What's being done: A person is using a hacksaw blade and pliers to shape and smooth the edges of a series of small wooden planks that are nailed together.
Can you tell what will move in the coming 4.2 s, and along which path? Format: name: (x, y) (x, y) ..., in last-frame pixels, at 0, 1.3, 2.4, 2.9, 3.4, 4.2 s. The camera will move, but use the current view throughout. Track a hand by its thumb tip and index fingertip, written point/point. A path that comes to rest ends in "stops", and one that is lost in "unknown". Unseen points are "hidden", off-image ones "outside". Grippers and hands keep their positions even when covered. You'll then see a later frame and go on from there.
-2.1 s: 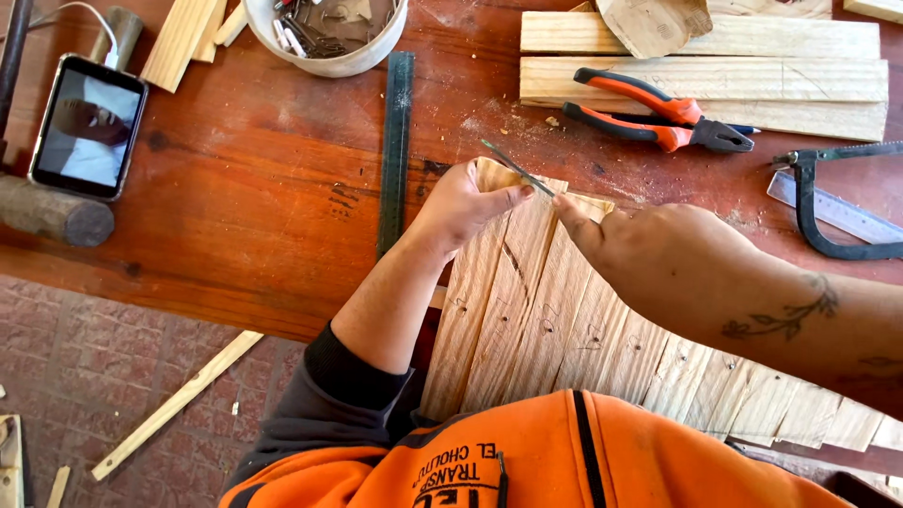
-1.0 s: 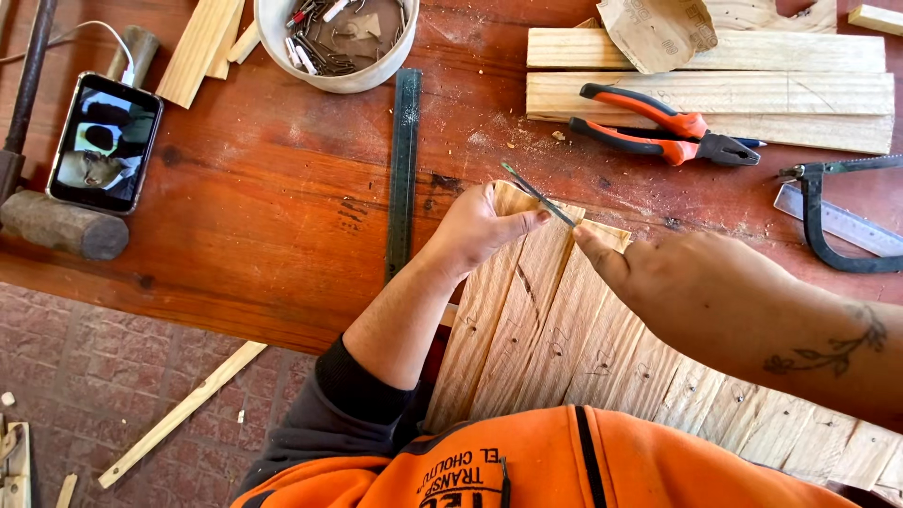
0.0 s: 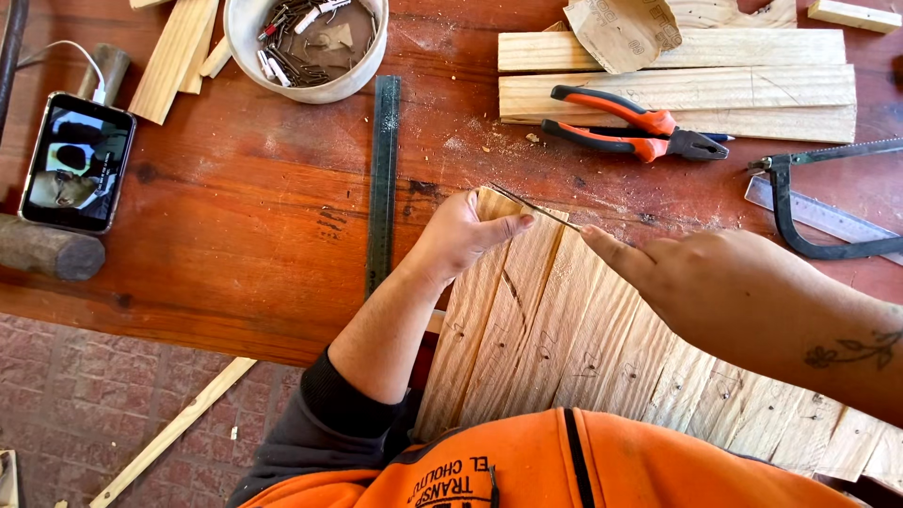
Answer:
tree-shaped panel of nailed wooden planks: (621, 353) (620, 354) (623, 354) (619, 353) (616, 356) (669, 363)
loose hacksaw blade: (562, 222) (531, 210) (557, 199) (550, 200) (542, 201) (659, 260)
left hand: (531, 221)/(501, 232) (540, 224)/(498, 236) (524, 214)/(516, 205) (513, 205)/(498, 199) (513, 210)/(498, 206) (513, 257)/(496, 188)
right hand: (668, 283)/(594, 231) (620, 261)/(554, 211) (627, 256)/(580, 210) (619, 249)/(565, 208) (622, 259)/(568, 208) (701, 303)/(671, 249)

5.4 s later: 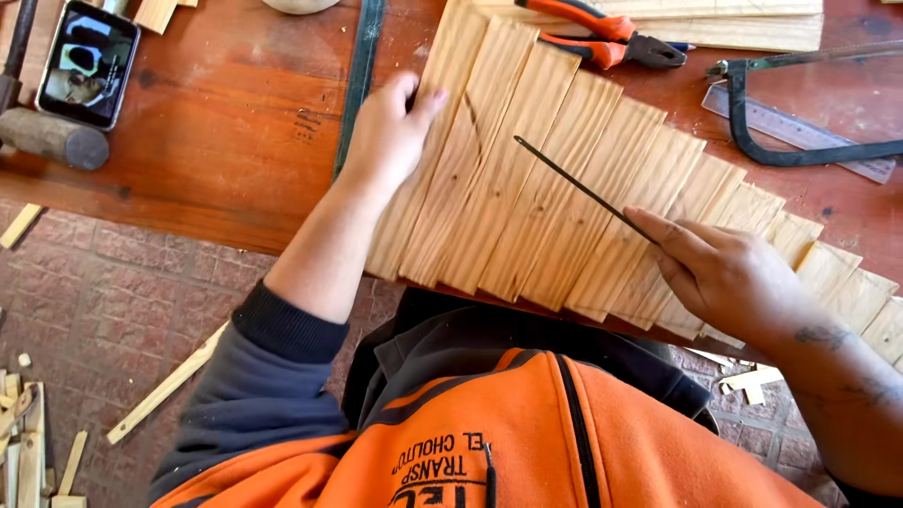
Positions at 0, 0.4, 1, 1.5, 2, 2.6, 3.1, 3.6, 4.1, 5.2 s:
tree-shaped panel of nailed wooden planks: (614, 205) (604, 181) (585, 186) (579, 187) (566, 185) (565, 183) (565, 187) (568, 185) (573, 185) (582, 180)
loose hacksaw blade: (614, 212) (562, 241) (468, 248) (455, 254) (454, 255) (458, 256) (457, 253) (445, 253) stops
left hand: (444, 92)/(427, 117) (445, 93)/(451, 69) (414, 249)/(407, 194) (416, 255)/(408, 204) (418, 253)/(408, 203) (417, 252)/(407, 203) (415, 252)/(408, 202) (415, 255)/(408, 203) (414, 256)/(409, 205) (418, 256)/(412, 214)
right hand: (657, 254)/(631, 210) (628, 270)/(580, 230) (556, 282)/(487, 250) (550, 270)/(476, 251) (543, 268)/(470, 255) (547, 272)/(474, 255) (554, 276)/(473, 252) (529, 274)/(463, 252) (531, 278)/(467, 255) (503, 284)/(462, 256)

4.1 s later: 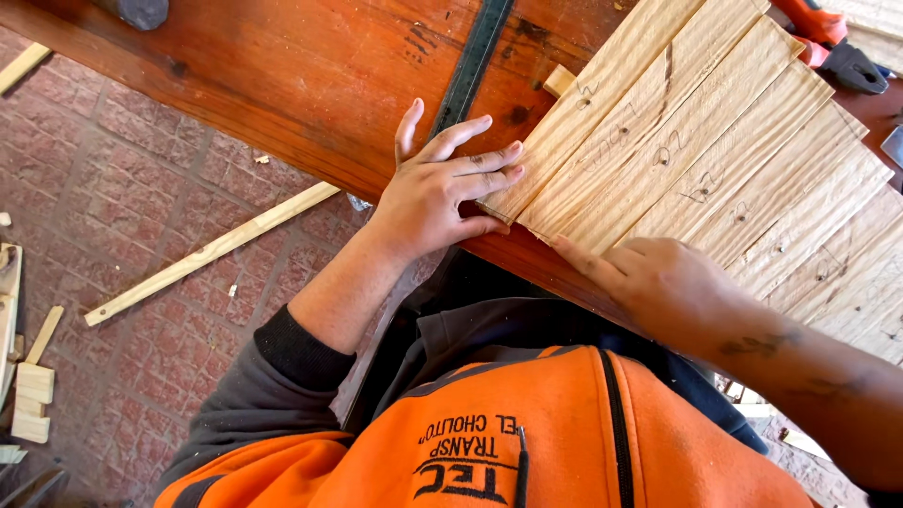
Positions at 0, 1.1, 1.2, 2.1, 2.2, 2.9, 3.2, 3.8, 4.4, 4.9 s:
tree-shaped panel of nailed wooden planks: (739, 200) (749, 197) (751, 197) (755, 194) (756, 197) (753, 196) (755, 196) (755, 197) (757, 185) (765, 187)
left hand: (506, 229)/(523, 170) (512, 230)/(519, 181) (514, 235)/(522, 182) (521, 233)/(525, 178) (520, 236)/(525, 179) (529, 237)/(542, 170) (526, 235)/(540, 172) (523, 233)/(540, 173) (529, 238)/(541, 175) (534, 238)/(547, 175)
right hand: (623, 283)/(561, 241) (601, 285)/(563, 243) (603, 283)/(565, 241) (610, 281)/(571, 242) (609, 279)/(568, 244) (619, 275)/(564, 232) (611, 275)/(553, 234) (607, 276)/(557, 236) (614, 275)/(559, 241) (653, 274)/(576, 240)

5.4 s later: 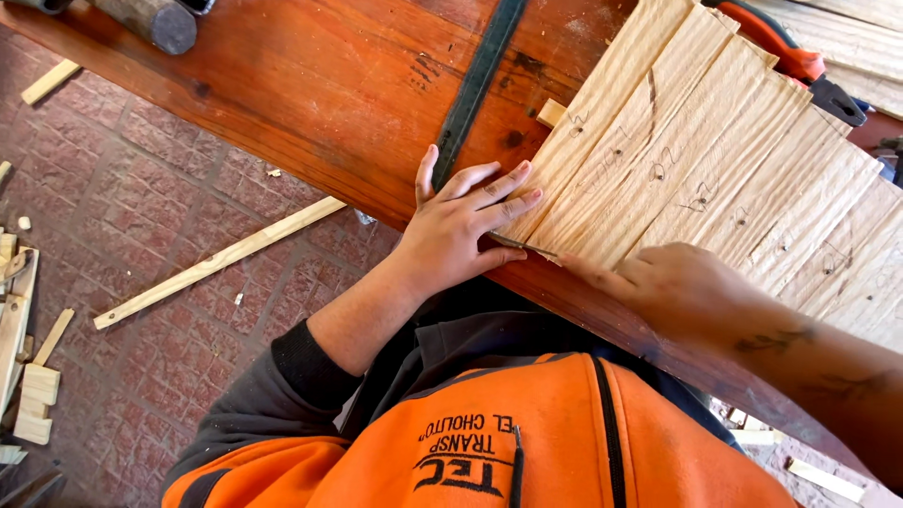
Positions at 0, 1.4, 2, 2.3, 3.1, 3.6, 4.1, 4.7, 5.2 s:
loose hacksaw blade: (539, 251) (554, 252) (587, 257) (581, 251) (571, 240) (529, 237) (518, 240) (515, 241) (510, 238)
right hand: (655, 289)/(567, 254) (664, 298)/(584, 258) (695, 302)/(616, 268) (661, 304)/(614, 258) (588, 259)/(607, 256) (596, 272)/(554, 240) (585, 280)/(537, 246) (577, 282)/(531, 245) (574, 284)/(529, 243)

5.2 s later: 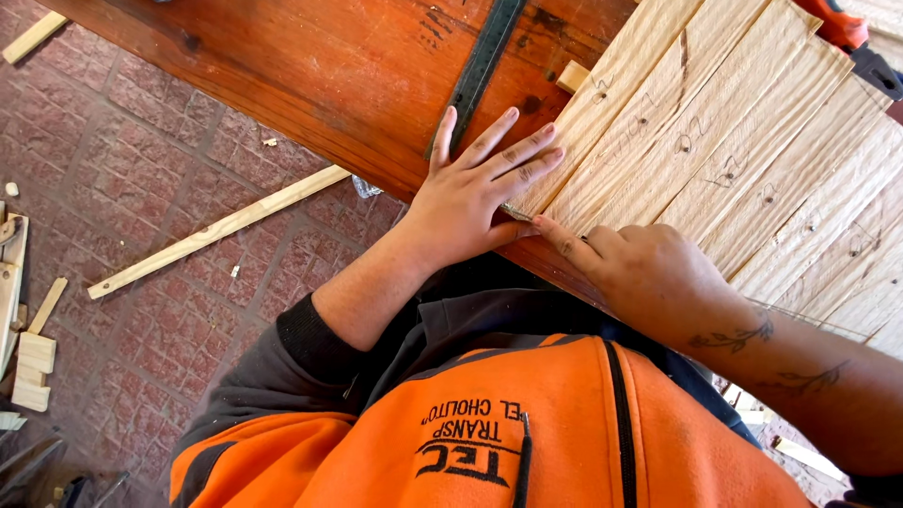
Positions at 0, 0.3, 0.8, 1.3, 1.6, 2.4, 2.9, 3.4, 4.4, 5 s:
tree-shaped panel of nailed wooden planks: (769, 186) (766, 191) (762, 183) (764, 178) (765, 183) (766, 186) (764, 184) (765, 182) (881, 233) (782, 121)
loose hacksaw blade: (523, 214) (525, 219) (527, 218) (558, 219) (555, 219) (535, 221) (536, 223) (551, 226) (842, 413) outside
left hand: (543, 233)/(559, 155) (539, 232)/(557, 159) (541, 233)/(559, 158) (544, 231)/(560, 154) (545, 233)/(559, 154) (545, 231)/(559, 154) (542, 231)/(560, 153) (543, 230)/(559, 151) outside/(664, 1) (517, 84)/(500, 78)
right hand: (590, 264)/(544, 221) (595, 264)/(546, 221) (598, 261)/(548, 224) (647, 265)/(576, 227) (638, 262)/(574, 226) (614, 273)/(558, 230) (611, 270)/(556, 230) (630, 272)/(571, 230) (860, 395)/(844, 397) outside

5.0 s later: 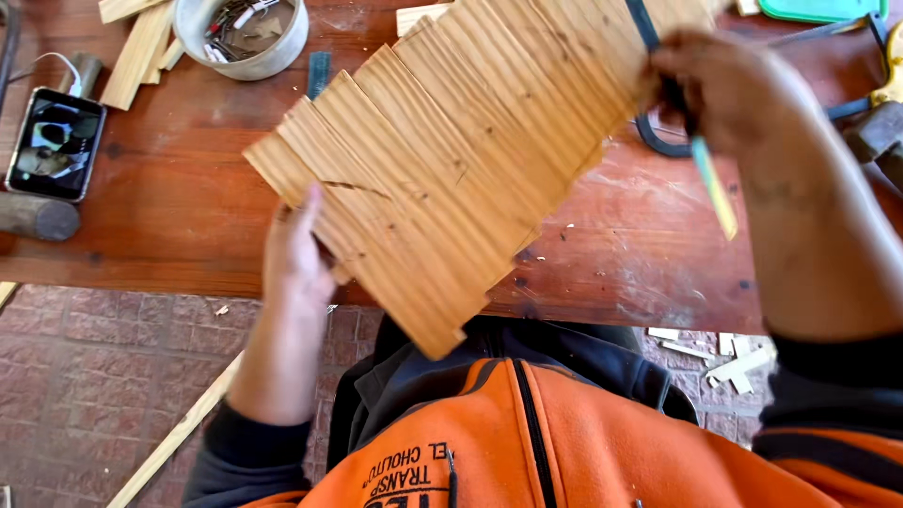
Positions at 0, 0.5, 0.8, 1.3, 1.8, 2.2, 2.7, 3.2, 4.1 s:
tree-shaped panel of nailed wooden planks: (480, 141) (438, 86) (441, 77) (455, 90) (438, 99) (438, 96) (443, 92) (443, 97) (442, 105)
loose hacksaw blade: (687, 120) (558, 9) (576, 24) (652, 212) (666, 236) (627, 235) (629, 236) (620, 234) (619, 232)
left hand: (318, 190)/(316, 189) (358, 226)/(350, 218) (393, 223)/(390, 214) (455, 257)/(479, 268) (554, 202)/(531, 132) (548, 221)/(532, 139) (566, 198)/(533, 119) stops
right hand: (651, 63)/(645, 72) outside outside (659, 172)/(648, 173) (671, 271)/(677, 215) (662, 297)/(646, 247) (671, 296)/(649, 242) (658, 296)/(639, 245) (661, 295)/(638, 240)

